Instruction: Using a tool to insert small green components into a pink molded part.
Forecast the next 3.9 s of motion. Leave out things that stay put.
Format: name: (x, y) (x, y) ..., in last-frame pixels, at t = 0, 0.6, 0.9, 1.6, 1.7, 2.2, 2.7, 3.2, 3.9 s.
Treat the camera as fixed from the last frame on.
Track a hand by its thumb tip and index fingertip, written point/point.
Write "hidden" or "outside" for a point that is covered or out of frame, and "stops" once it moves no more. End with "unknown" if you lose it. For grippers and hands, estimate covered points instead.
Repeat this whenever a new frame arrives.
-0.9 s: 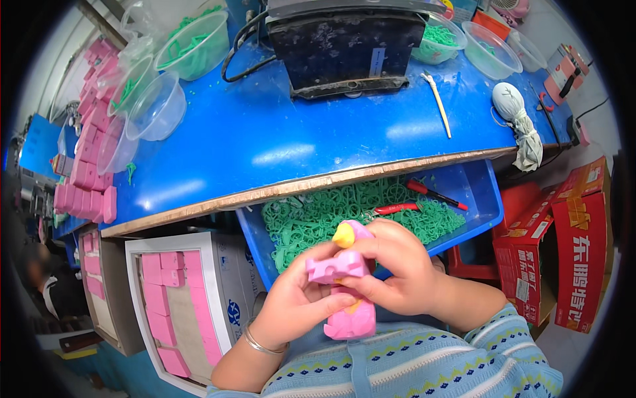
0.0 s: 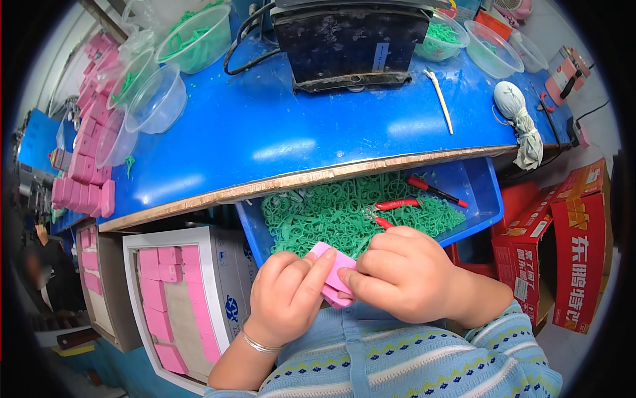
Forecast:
pink silicone mold: (334, 275) (346, 294) (354, 303) (334, 286) (330, 282) (325, 262) (324, 274) (347, 266) (344, 255)
left hand: (317, 279)/(332, 252) (344, 290)/(338, 267) (357, 304)/(340, 290) (325, 281)/(321, 253) (322, 281)/(322, 253) (322, 268)/(322, 240) (321, 300)/(321, 248) (357, 312)/(325, 236) (352, 284)/(299, 257)
right hand: (363, 290)/(359, 278) (337, 290)/(354, 264) (337, 270)/(349, 269) (346, 284)/(339, 253) (348, 287)/(341, 256) (352, 303)/(339, 254) (338, 312)/(357, 244) (364, 230)/(337, 236) (343, 278)/(318, 225)

